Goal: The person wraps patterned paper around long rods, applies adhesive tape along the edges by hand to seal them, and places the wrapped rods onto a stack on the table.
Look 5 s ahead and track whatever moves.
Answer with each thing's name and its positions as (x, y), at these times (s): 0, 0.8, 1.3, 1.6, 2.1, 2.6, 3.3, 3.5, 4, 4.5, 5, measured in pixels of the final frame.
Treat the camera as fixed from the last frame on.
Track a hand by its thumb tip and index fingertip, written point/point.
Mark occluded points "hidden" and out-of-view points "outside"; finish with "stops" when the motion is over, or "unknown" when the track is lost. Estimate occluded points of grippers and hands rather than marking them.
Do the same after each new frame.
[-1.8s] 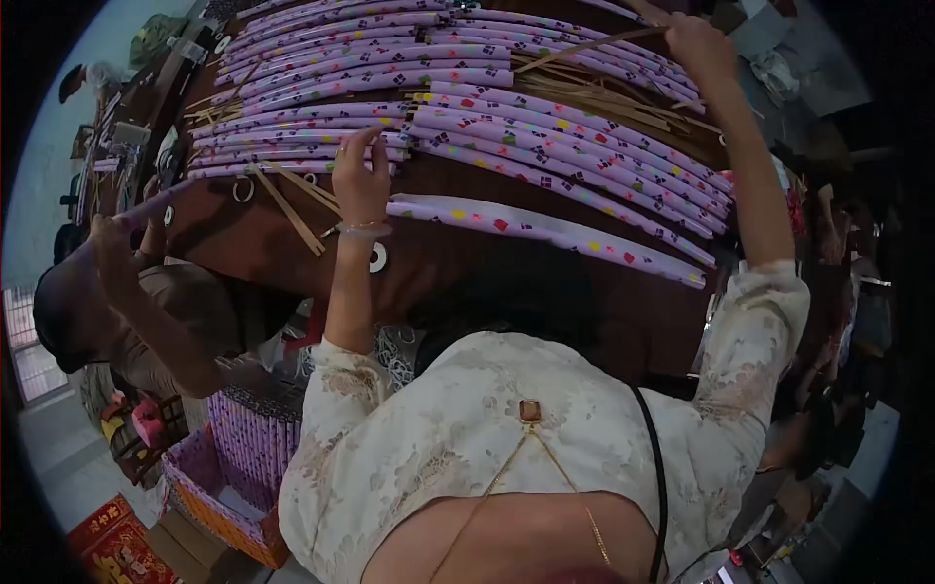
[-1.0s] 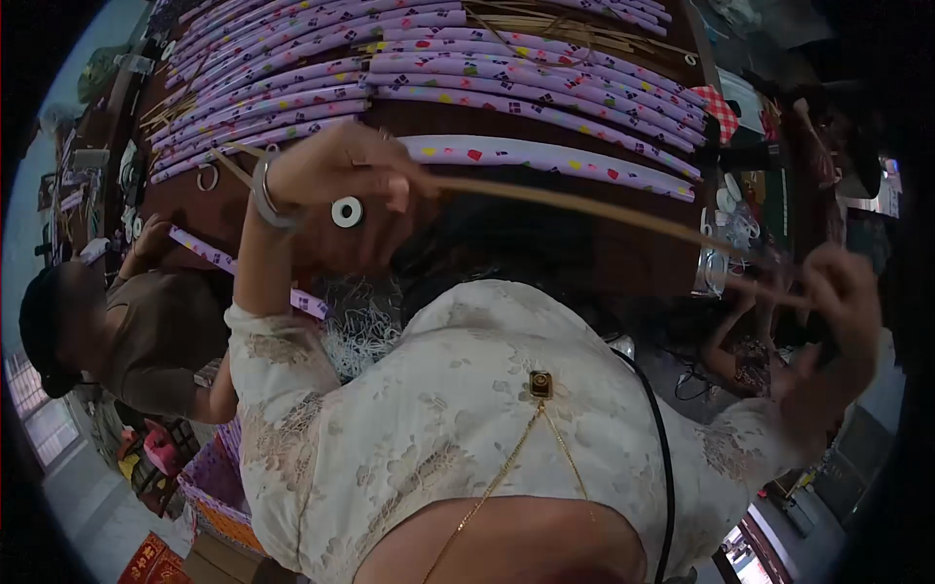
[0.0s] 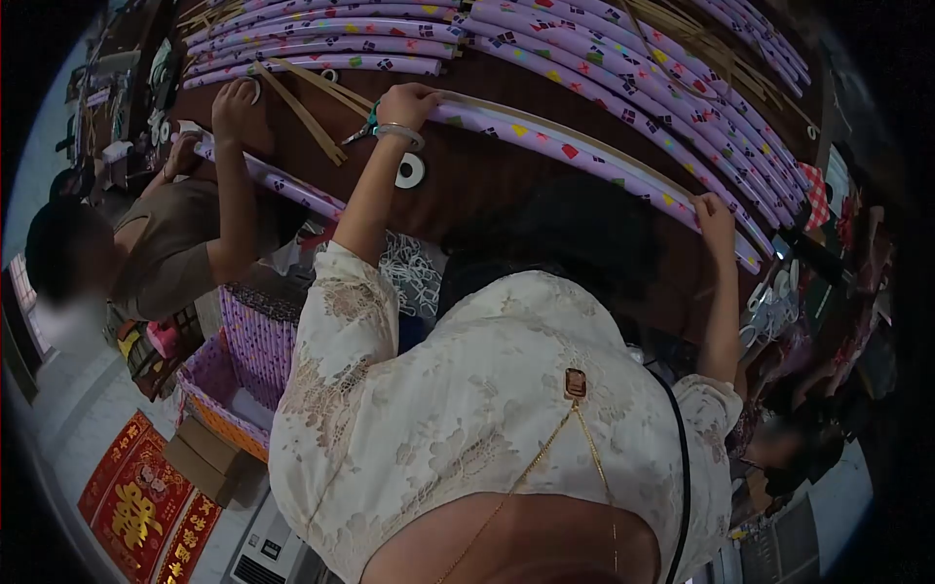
thin wooden strip: (570, 133) (574, 135) (575, 138) (591, 145) (604, 154) (609, 155) (589, 146) (590, 146) (602, 152) (618, 157) (662, 185)
purple patterned paper roll: (573, 149) (575, 152) (577, 154) (590, 162) (603, 169) (607, 171) (588, 160) (588, 160) (599, 166) (616, 171) (655, 197)
left hand: (440, 95)/(432, 93) (443, 94)/(433, 92) (441, 94)/(430, 91) (440, 95)/(426, 90) (437, 95)/(426, 91) (439, 94)/(428, 90) (436, 101)/(406, 90) (431, 87)/(400, 94) (473, 78)/(469, 62) (656, 178)/(655, 164) (642, 172)/(640, 158)
right hand: (697, 202)/(697, 204) (692, 200)/(695, 200) (694, 203)/(698, 207) (706, 215)/(711, 220) (712, 224)/(717, 226) (712, 222)/(719, 228) (710, 219)/(718, 224) (710, 222)/(717, 226) (711, 220)/(719, 224) (709, 217)/(718, 213) (707, 221)/(709, 227)

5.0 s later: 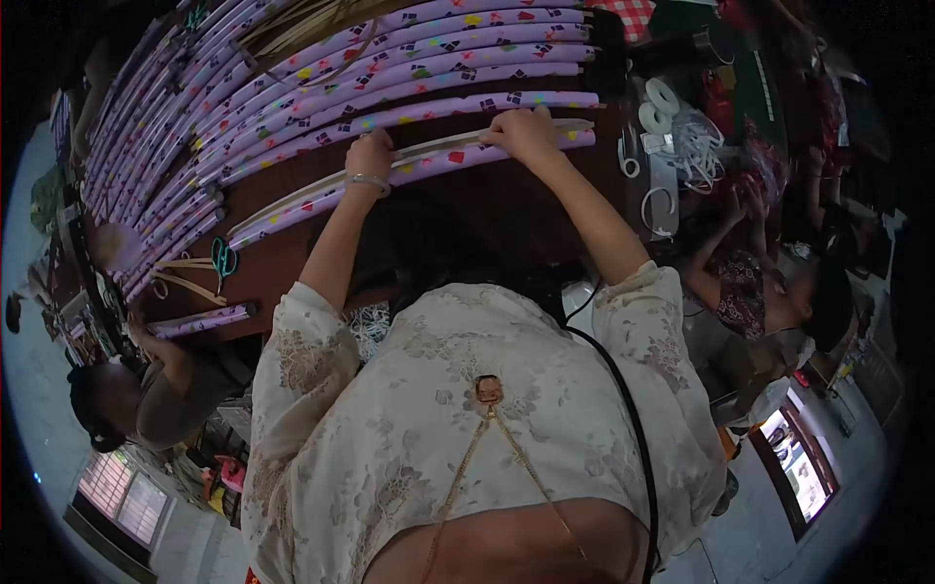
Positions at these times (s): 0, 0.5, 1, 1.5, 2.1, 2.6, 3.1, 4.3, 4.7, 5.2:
thin wooden strip: (415, 150) (417, 148) (414, 150) (413, 150) (414, 150) (404, 154) (384, 157) (363, 178) (366, 175) (388, 175)
purple patterned paper roll: (418, 166) (420, 167) (416, 171) (415, 170) (417, 169) (408, 171) (390, 174) (366, 190) (370, 184) (391, 182)
left hand: (397, 155)/(385, 146) (398, 156)/(385, 148) (399, 156)/(387, 147) (398, 157)/(387, 148) (399, 157)/(387, 148) (398, 153)/(379, 135) (355, 163)/(351, 153) (266, 243)/(261, 228) stops
right hand: (485, 140)/(498, 141) (545, 131)/(549, 125) (578, 121)/(583, 122) (582, 120)/(586, 117) (592, 124)/(600, 120) (524, 157)/(530, 132) (515, 160)/(512, 139) (519, 161)/(520, 140) (518, 158)/(521, 138) (522, 165)/(535, 142)

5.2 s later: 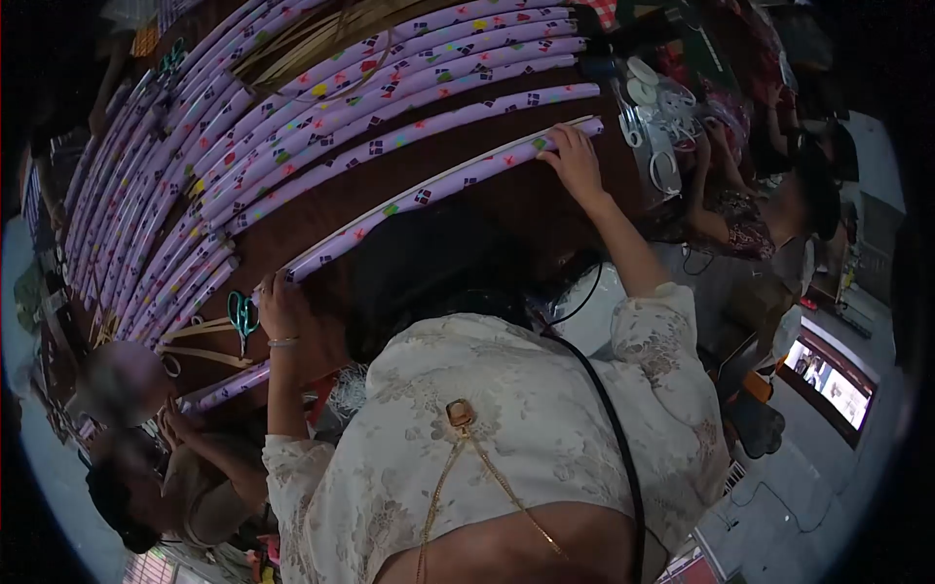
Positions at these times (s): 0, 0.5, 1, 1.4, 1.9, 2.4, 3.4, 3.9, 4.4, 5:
purple patterned paper roll: (424, 193) (424, 191) (406, 187) (401, 175) (407, 173) (403, 174) (398, 173) (395, 173) (403, 169) (406, 167)
left hand: (290, 286)/(280, 269) (292, 279)/(277, 260) (282, 274)/(272, 251) (269, 258)/(267, 245) (266, 255)/(266, 245) (267, 256)/(266, 244) (278, 262)/(242, 266) (259, 260)/(248, 275) stops
right hand: (542, 154)/(551, 131) (537, 155)/(548, 126) (546, 147)/(537, 127) (506, 148)/(499, 125) (523, 149)/(514, 121) (467, 166)/(445, 144) (445, 165)/(411, 163) (380, 196)/(362, 187) (317, 223)/(320, 209) (325, 224)/(318, 213)

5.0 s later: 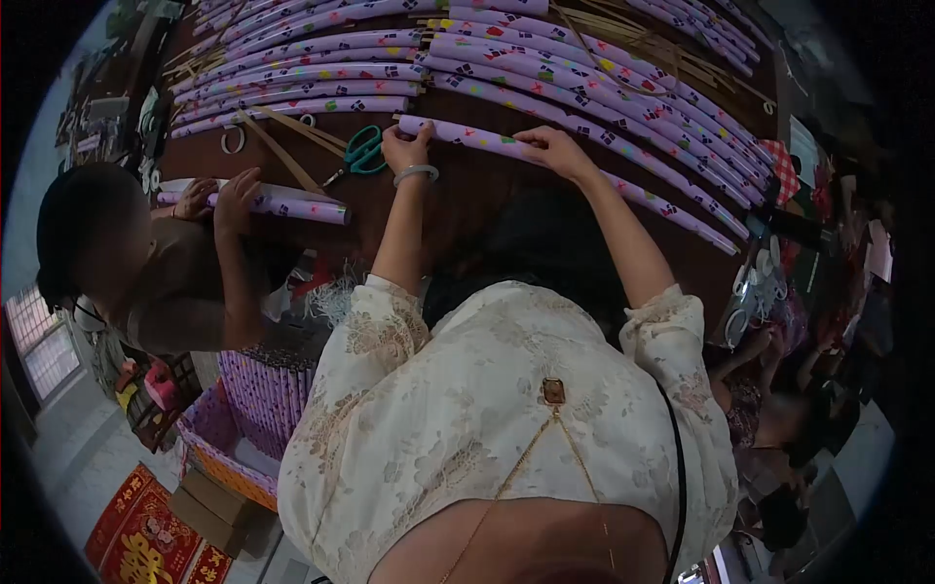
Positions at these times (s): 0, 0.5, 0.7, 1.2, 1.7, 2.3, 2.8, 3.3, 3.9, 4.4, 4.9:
purple patterned paper roll: (576, 168) (581, 170) (579, 168) (590, 172) (630, 96) (659, 128) stops
purple patterned paper roll: hidden hidden hidden hidden hidden (371, 0) (371, 0) (349, 7) (350, 31) (399, 73) (570, 190)
left hand: (430, 124)/(404, 129) (431, 119)/(405, 126) (426, 119)/(401, 123) (426, 117)/(398, 122) (436, 43)/(420, 46) (730, 316)/(763, 326) (295, 72)/(304, 62) (492, 112)/(506, 105) (305, 47)/(331, 18) (375, 8)/(395, 7) (509, 203)/(519, 181)
right hand: (519, 152)/(516, 139) (545, 155)/(537, 143) (622, 190)/(618, 174) (679, 222)/(688, 200) (717, 164)/(722, 143) (662, 75)/(657, 61) outside outside/(536, 4) (548, 49)/(549, 60) (565, 256)/(569, 262) (651, 200)/(649, 182)

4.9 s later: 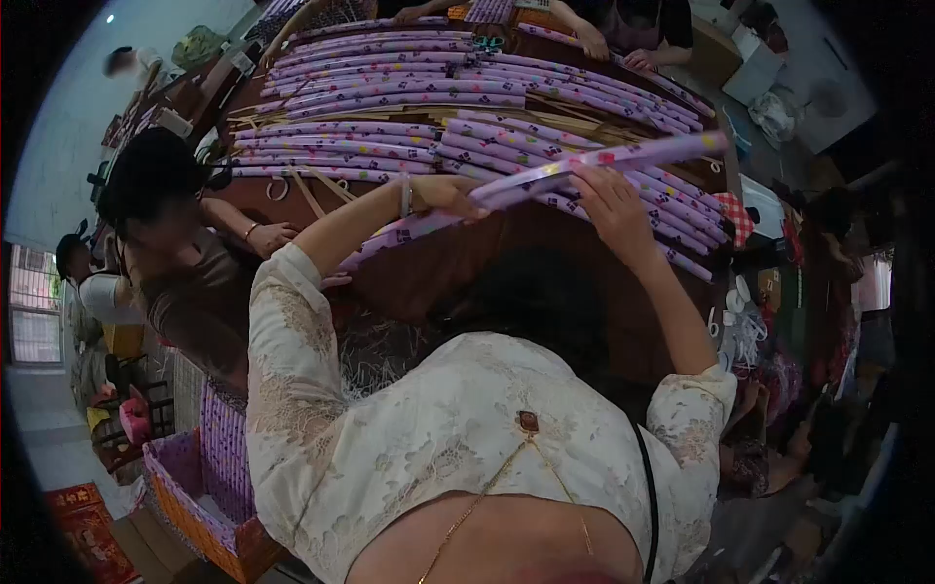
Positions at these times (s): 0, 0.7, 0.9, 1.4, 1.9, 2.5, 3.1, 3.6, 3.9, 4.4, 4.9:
purple patterned paper roll: (523, 184) (551, 229) (562, 222) (572, 241) (563, 238) (562, 239) (560, 241) (561, 246) (563, 243) (573, 248) (566, 251)
left hand: (488, 216)/(497, 210) (528, 254)/(535, 257) (537, 246)/(539, 244) (556, 228)/(549, 229) (549, 221)/(545, 217) (529, 243)/(521, 231) (524, 252)/(522, 233) (518, 253)/(519, 238) (521, 247)/(520, 232) (520, 250)/(527, 235) (510, 246)/(512, 231)
right hand: (588, 201)/(579, 182) (609, 255)/(612, 235) (610, 249)/(613, 230) (612, 278)/(614, 255) (602, 276)/(603, 260) (602, 281)/(604, 253) (604, 284)/(602, 260) (604, 285)/(605, 267) (603, 285)/(605, 268) (602, 280)/(606, 266) (606, 274)/(608, 265)

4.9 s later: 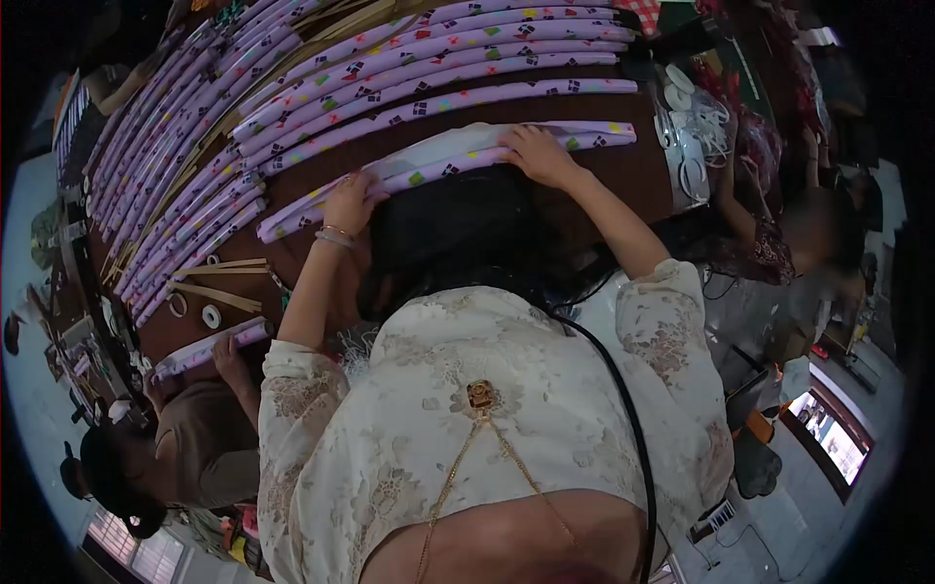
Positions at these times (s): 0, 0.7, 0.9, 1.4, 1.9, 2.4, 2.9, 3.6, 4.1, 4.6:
purple patterned paper roll: (441, 161) (456, 157) (457, 158) (443, 163) (434, 164) (440, 157) (428, 162) (421, 154) (420, 160) (416, 168)
right hand: (503, 155)/(500, 140) (512, 105)/(503, 86) (510, 97)/(501, 84) (514, 83)/(510, 74) (503, 125)/(496, 119) (550, 155)/(549, 126) (556, 151)/(557, 131) (560, 147)/(557, 125) stops

